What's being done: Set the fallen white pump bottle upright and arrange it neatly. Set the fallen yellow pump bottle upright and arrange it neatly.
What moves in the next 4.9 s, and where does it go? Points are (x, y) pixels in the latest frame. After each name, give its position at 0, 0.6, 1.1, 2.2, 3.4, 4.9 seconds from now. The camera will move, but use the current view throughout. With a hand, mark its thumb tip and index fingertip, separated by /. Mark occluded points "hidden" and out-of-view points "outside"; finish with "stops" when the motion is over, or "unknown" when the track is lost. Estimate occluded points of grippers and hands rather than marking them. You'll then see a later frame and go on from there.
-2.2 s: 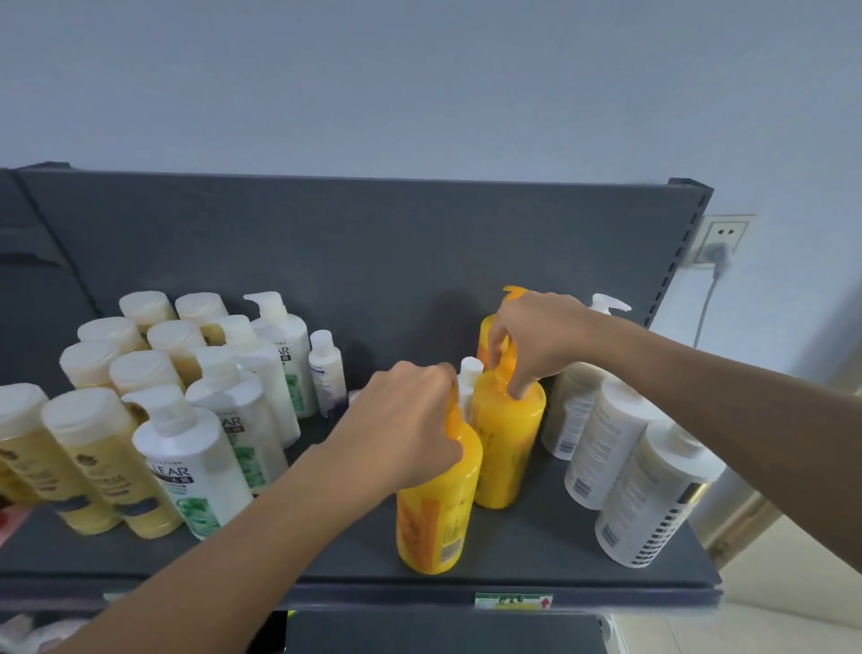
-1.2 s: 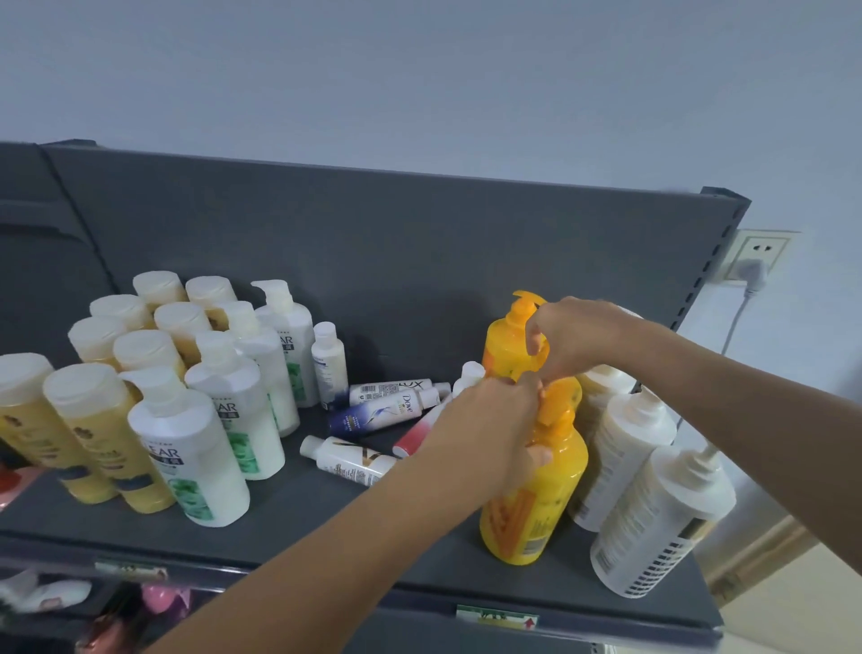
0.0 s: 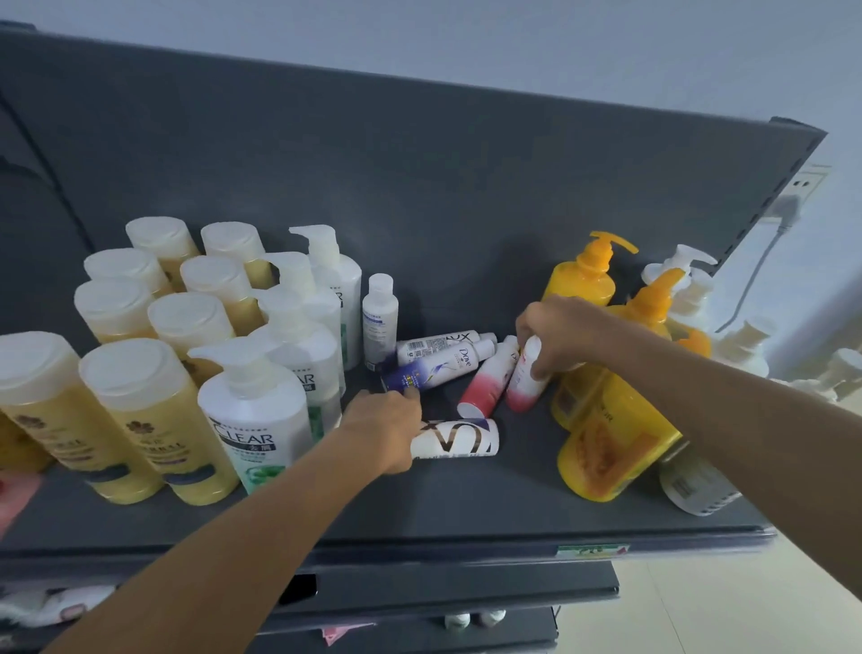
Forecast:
small white Lux bottle: (444, 438) (412, 454) (390, 460) (388, 447) stops
small white and pink Dove bottle: (528, 376) (549, 455) (556, 460) (558, 448) stops
small white and blue Dove bottle: (435, 367) (435, 367) (435, 367) (432, 368) (472, 443) (471, 442)
small white and blue Dove bottle: (380, 324) (380, 324) (380, 324) (383, 327) (464, 390) (470, 386)
left hand: (396, 447)/(402, 399) (422, 441)/(430, 399) (377, 437)/(419, 422) (389, 290)/(382, 281) (464, 357)/(481, 368) (454, 345)/(461, 330)
right hand: (536, 374)/(526, 346) (562, 449)/(549, 419) (540, 441)/(556, 414) (487, 353)/(492, 346) (473, 412)/(478, 382) (516, 347)/(500, 339)

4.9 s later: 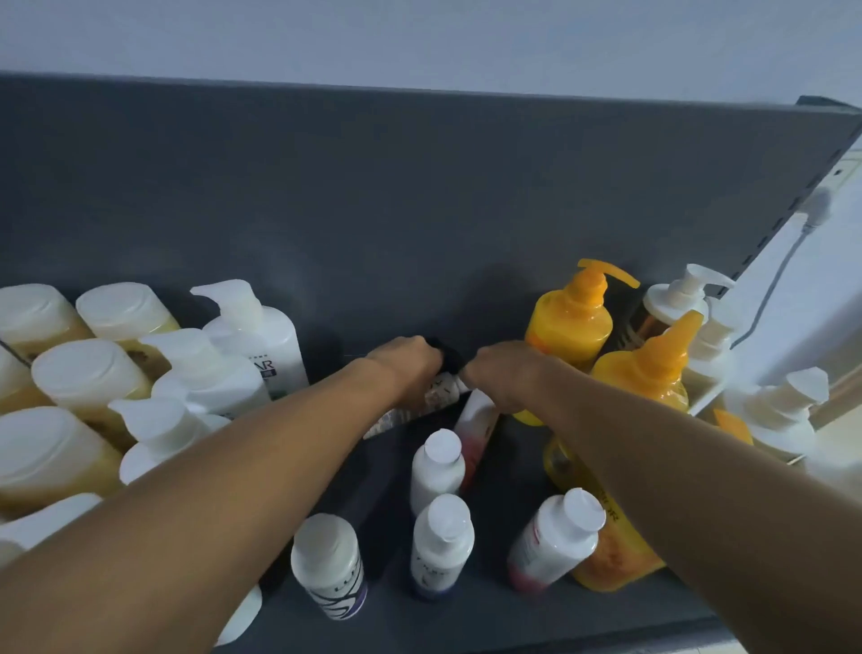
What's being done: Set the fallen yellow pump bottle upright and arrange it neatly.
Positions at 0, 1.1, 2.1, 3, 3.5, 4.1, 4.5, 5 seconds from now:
small white Lux bottle: (415, 405) (354, 444) (338, 465) (349, 468) stops
small white and pink Dove bottle: (475, 429) (475, 418) (500, 470) (512, 482) stops
yellow Herbal shampoo bottle: (54, 479) (54, 479) (54, 479) (54, 479) (54, 479) (81, 560) (108, 562) (76, 584)
left hand: (423, 397)/(432, 374) (407, 409)/(388, 388) (337, 431)/(322, 430) (342, 405)/(326, 394) outside outside outside outside
right hand: (498, 393)/(478, 382) (506, 395)/(488, 378) (508, 428)/(490, 402) (457, 393)/(461, 356) outside outside outside outside

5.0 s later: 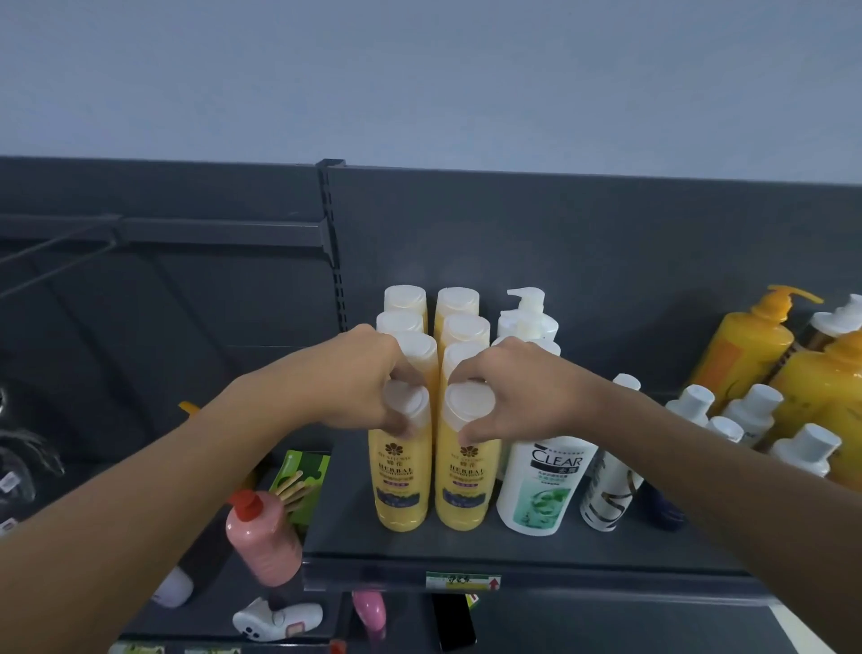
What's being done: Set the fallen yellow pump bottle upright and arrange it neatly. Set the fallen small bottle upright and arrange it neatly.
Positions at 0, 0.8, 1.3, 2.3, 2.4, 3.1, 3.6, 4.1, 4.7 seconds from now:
yellow Herbal shampoo bottle: (419, 364) (419, 364) (414, 369) (400, 370) stops
left hand: (415, 430)/(427, 377) (427, 418)/(420, 371) (425, 366)/(437, 338) (419, 359)/(424, 335) (421, 328)/(420, 315) (411, 335)/(423, 310) (416, 329)/(420, 301) (557, 362)/(565, 328) (546, 369)/(562, 341)
right hand: (450, 434)/(445, 387) (455, 438)/(444, 383) (458, 371)/(450, 335) (464, 377)/(448, 342) (457, 353)/(447, 324) (474, 338)/(439, 314) (472, 328)/(443, 290) (564, 425)/(550, 384) (561, 426)/(539, 381)

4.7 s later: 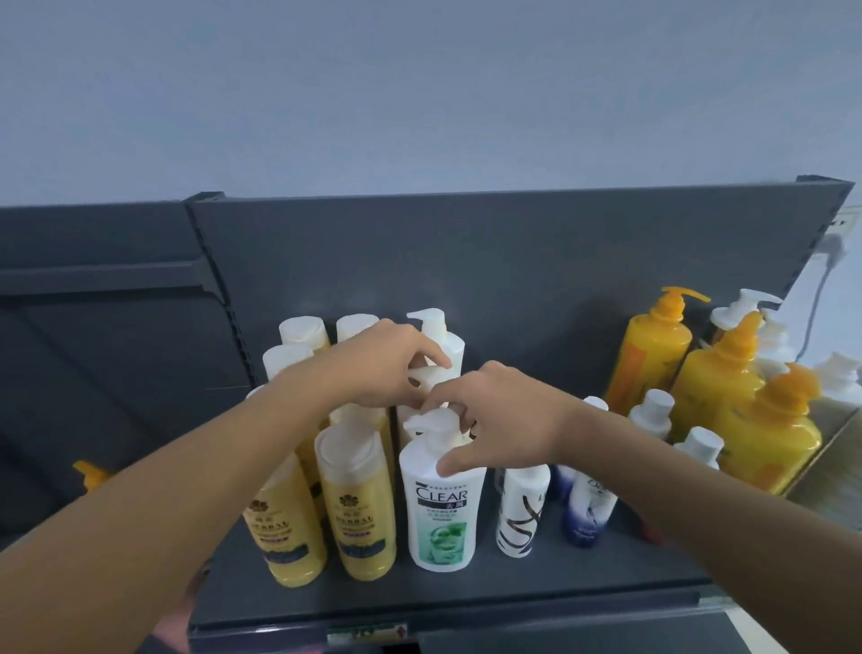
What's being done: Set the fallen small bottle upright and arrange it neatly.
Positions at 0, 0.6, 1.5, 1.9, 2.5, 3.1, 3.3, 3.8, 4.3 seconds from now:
left hand: (433, 397)/(452, 364) (415, 356)/(432, 345) (428, 362)/(440, 337) (451, 340)/(440, 319) (569, 451)/(560, 422) (541, 461)/(551, 443) (539, 461)/(558, 447) (540, 396)/(547, 377) (522, 410)/(534, 395)
right hand: (433, 462)/(418, 413) (432, 336)/(421, 308) (438, 328)/(420, 316) (464, 331)/(454, 303) (600, 448)/(586, 417) (626, 454)/(599, 444) (624, 460)/(596, 449) (589, 406)/(569, 386) (586, 416)/(571, 403)

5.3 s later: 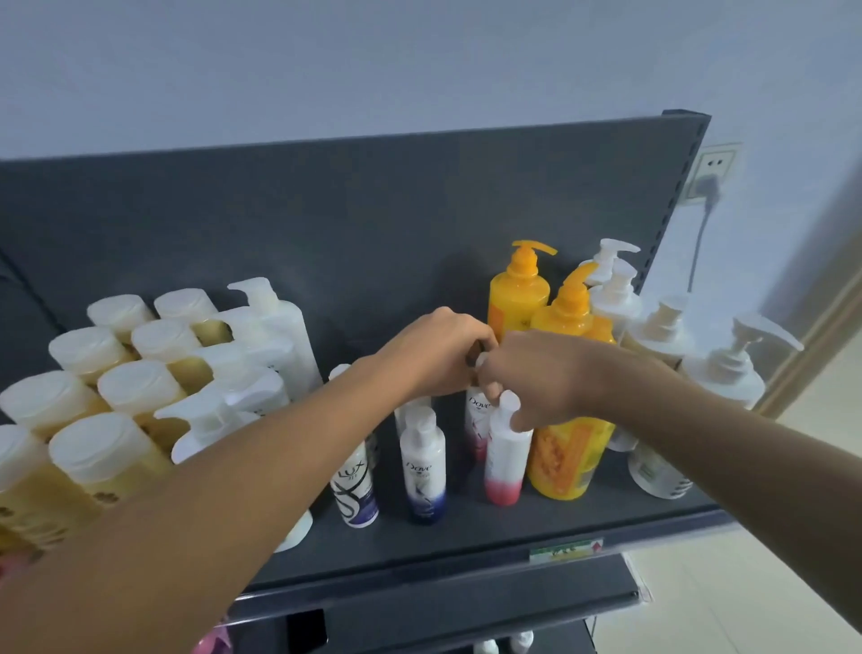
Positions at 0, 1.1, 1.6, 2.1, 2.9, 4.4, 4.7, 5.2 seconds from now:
yellow pump bottle: (559, 334) (559, 334) (559, 334) (552, 342) (539, 341) (534, 361) stops
small white and pink Dove bottle: (508, 452) (488, 457) (486, 465) stops
left hand: (477, 374)/(479, 373) (464, 358)/(485, 366) (545, 334)/(532, 295) (573, 325)/(562, 279) (564, 316)/(539, 318) (531, 284)/(512, 255) (504, 274)/(503, 256) (620, 268)/(630, 254)
right hand: (507, 413)/(490, 399) (482, 411)/(494, 381) (600, 395)/(571, 318) (586, 384)/(564, 340) (588, 381)/(562, 350) (588, 381)/(565, 349) (593, 390)/(561, 334) (709, 354)/(679, 292)

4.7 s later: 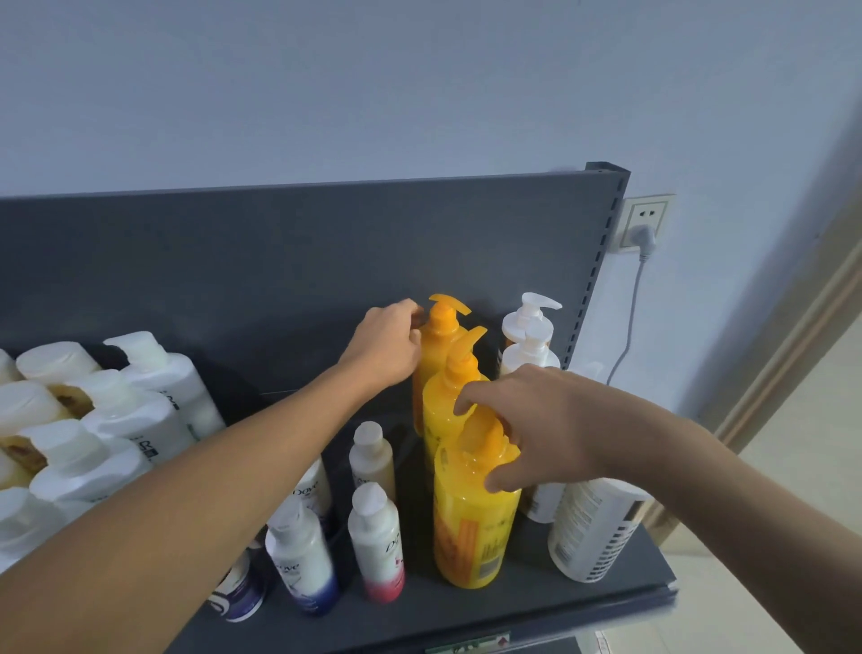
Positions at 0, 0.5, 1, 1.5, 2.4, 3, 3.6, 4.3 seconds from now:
white pump bottle with gold band: (597, 519) (597, 519) (613, 505) (599, 507) (570, 501) stops
white pump bottle with gold band: (547, 485) (547, 485) (569, 455) (557, 452) (546, 421) stops
white pump bottle with gold band: (528, 364) (528, 364) (528, 364) (528, 364) (533, 396) (534, 378) (535, 375) (559, 358)
white pump bottle with gold band: (525, 330) (525, 330) (525, 330) (525, 330) (525, 330) (525, 330) (533, 349) (538, 341)
left hand: (415, 331)/(418, 309) (503, 348)/(518, 329) (600, 408)/(589, 348) (588, 408)/(582, 377) (527, 349)/(537, 318) (536, 349)/(534, 305) (537, 353)/(533, 311) (565, 347)/(542, 314)
right hand: (476, 481)/(453, 411) (589, 454)/(565, 376) (641, 461)/(607, 408) (628, 465)/(615, 423) (633, 449)/(593, 402) (569, 311)/(537, 282) (537, 323)/(513, 310) (538, 320)/(517, 309)

